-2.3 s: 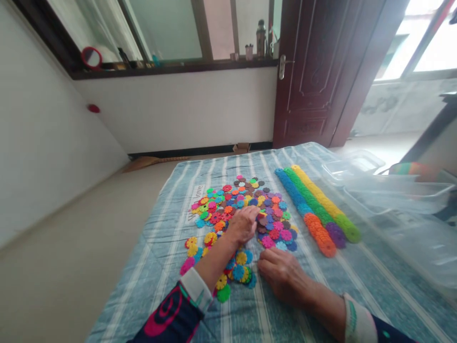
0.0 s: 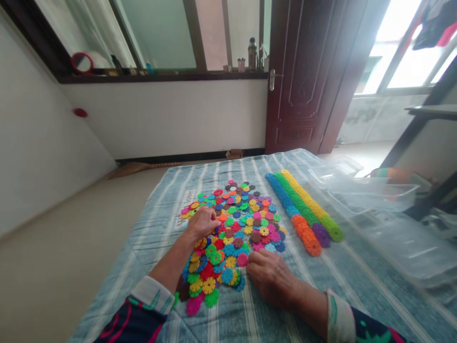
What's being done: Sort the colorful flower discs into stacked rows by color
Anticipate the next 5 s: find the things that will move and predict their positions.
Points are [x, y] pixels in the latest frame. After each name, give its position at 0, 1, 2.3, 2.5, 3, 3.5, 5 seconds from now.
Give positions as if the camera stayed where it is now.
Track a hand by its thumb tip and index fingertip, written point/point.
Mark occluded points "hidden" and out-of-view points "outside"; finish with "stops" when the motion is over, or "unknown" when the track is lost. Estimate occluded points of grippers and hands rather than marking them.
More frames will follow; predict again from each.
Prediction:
red flower disc: hidden [207, 224] [207, 224] [209, 233] [199, 237] [199, 242] [330, 234]
left hand: [217, 222]/[215, 224] [201, 220]/[200, 221] [208, 228]/[208, 225] [207, 233]/[206, 230] [204, 228]/[201, 227] [201, 243]/[194, 241] [255, 261]/[252, 271]
right hand: [251, 269]/[253, 281] [251, 272]/[253, 283] [251, 270]/[252, 278] [251, 271]/[252, 280] [251, 271]/[253, 283] [252, 272]/[254, 284] [336, 235]/[325, 234]

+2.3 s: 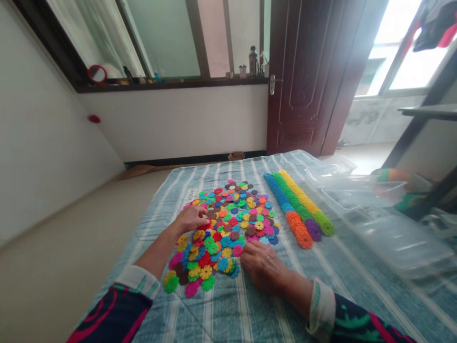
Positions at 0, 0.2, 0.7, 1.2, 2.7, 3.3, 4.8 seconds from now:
red flower disc: [211, 215] [208, 226] [198, 229] [198, 234] [320, 227] [318, 233] [317, 239]
left hand: [208, 223]/[208, 220] [206, 227]/[206, 225] [203, 222]/[201, 221] [200, 236]/[194, 234] [248, 251]/[245, 261] [250, 253]/[247, 263] [187, 218]/[192, 217]
right hand: [245, 261]/[247, 268] [245, 262]/[246, 270] [246, 261]/[247, 272] [246, 262]/[247, 273] [325, 229]/[316, 228] [328, 236]/[319, 226] [256, 270]/[251, 270]

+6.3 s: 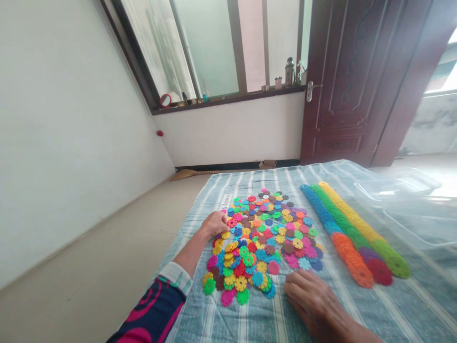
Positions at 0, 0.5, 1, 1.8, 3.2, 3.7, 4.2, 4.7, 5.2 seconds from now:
red flower disc: [231, 223] [234, 217] [283, 260] [358, 254] [381, 265] [375, 267] [378, 270] [381, 265] [381, 265]
lime green flower disc: hidden hidden [227, 224] [227, 224] [227, 224] [227, 224] [227, 224] [228, 225] [301, 251]
left hand: [226, 230]/[226, 226] [231, 220]/[230, 227] [276, 261]/[271, 270] [284, 265]/[280, 276] [215, 221]/[212, 223] [217, 222]/[215, 220] unknown
right hand: [290, 293]/[292, 306] [289, 292]/[293, 306] [297, 283]/[290, 267] [365, 251]/[372, 263] [393, 276]/[400, 277] [385, 276]/[394, 279] [387, 279]/[398, 282] [381, 262]/[391, 272] [336, 269]/[333, 261]

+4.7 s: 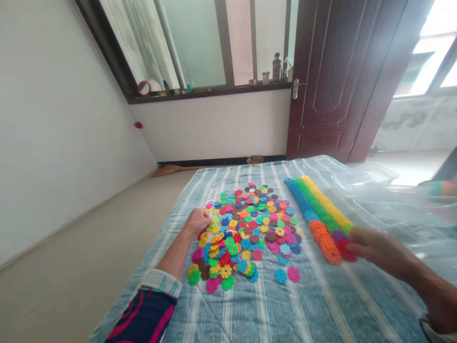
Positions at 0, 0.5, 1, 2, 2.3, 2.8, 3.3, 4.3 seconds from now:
lime green flower disc: [214, 220] [281, 239] [307, 252] [361, 241] [363, 242] [362, 246] hidden hidden
red flower disc: hidden [240, 191] [240, 191] [240, 191] [240, 191] [240, 191] [240, 191] [258, 204]
left hand: [212, 222]/[208, 224] [276, 235]/[273, 240] [301, 250]/[301, 257] [293, 249]/[294, 255] [293, 250]/[293, 255] [272, 234]/[273, 239] [227, 198]/[231, 199] [253, 205]/[256, 205]
right hand: [349, 244]/[356, 252] [310, 252]/[309, 246] [316, 251]/[319, 259] [369, 240]/[364, 238] [369, 245]/[368, 241] [362, 241]/[365, 241] [325, 239]/[327, 246] [323, 236]/[321, 238]

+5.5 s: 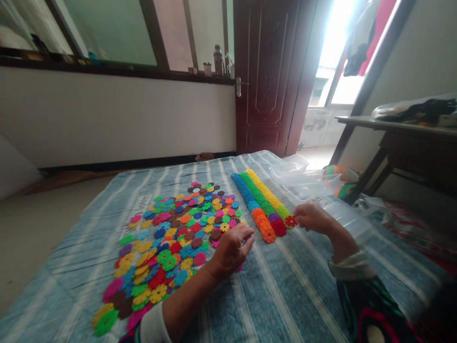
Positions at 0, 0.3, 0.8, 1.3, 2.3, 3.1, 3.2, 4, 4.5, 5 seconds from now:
blue flower disc: hidden hidden hidden hidden [181, 252] [194, 244] [194, 243] [191, 240] [189, 238] [195, 232]
left hand: [253, 238]/[255, 242] [244, 243]/[245, 248] [217, 275]/[225, 265] [184, 253]/[188, 241] [164, 249]/[166, 238] [163, 254]/[158, 254] [162, 255]/[156, 256] [163, 247]/[154, 253] [165, 235]/[165, 249] [185, 240]/[181, 253]
right hand: [298, 220]/[296, 223] [297, 223]/[294, 224] [279, 221]/[281, 225] [226, 263]/[227, 268] [186, 256]/[194, 258] [197, 234]/[193, 238] [202, 229]/[198, 233] [188, 235]/[195, 238] [186, 228]/[198, 238] [194, 224]/[196, 228]

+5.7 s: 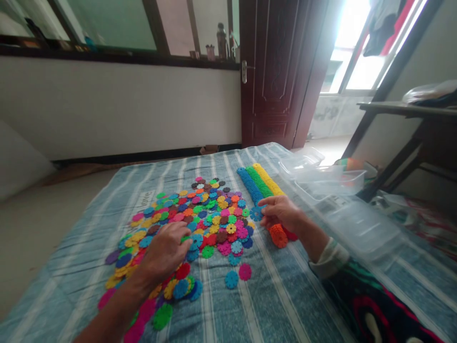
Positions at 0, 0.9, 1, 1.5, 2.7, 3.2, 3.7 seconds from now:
blue flower disc: [256, 213] [260, 193] [260, 193] [260, 193] [258, 195] [259, 196] [260, 191]
left hand: [191, 239]/[192, 241] [271, 220]/[262, 213] [273, 219]/[263, 213] [275, 223]/[263, 209] [275, 226]/[264, 211] [275, 226]/[264, 212] [276, 226]/[264, 208]
right hand: [261, 213]/[257, 206] [263, 191]/[261, 187] [262, 191]/[260, 187] [263, 193]/[259, 190] [262, 192]/[257, 192] [262, 193]/[257, 192] [264, 189]/[259, 187]

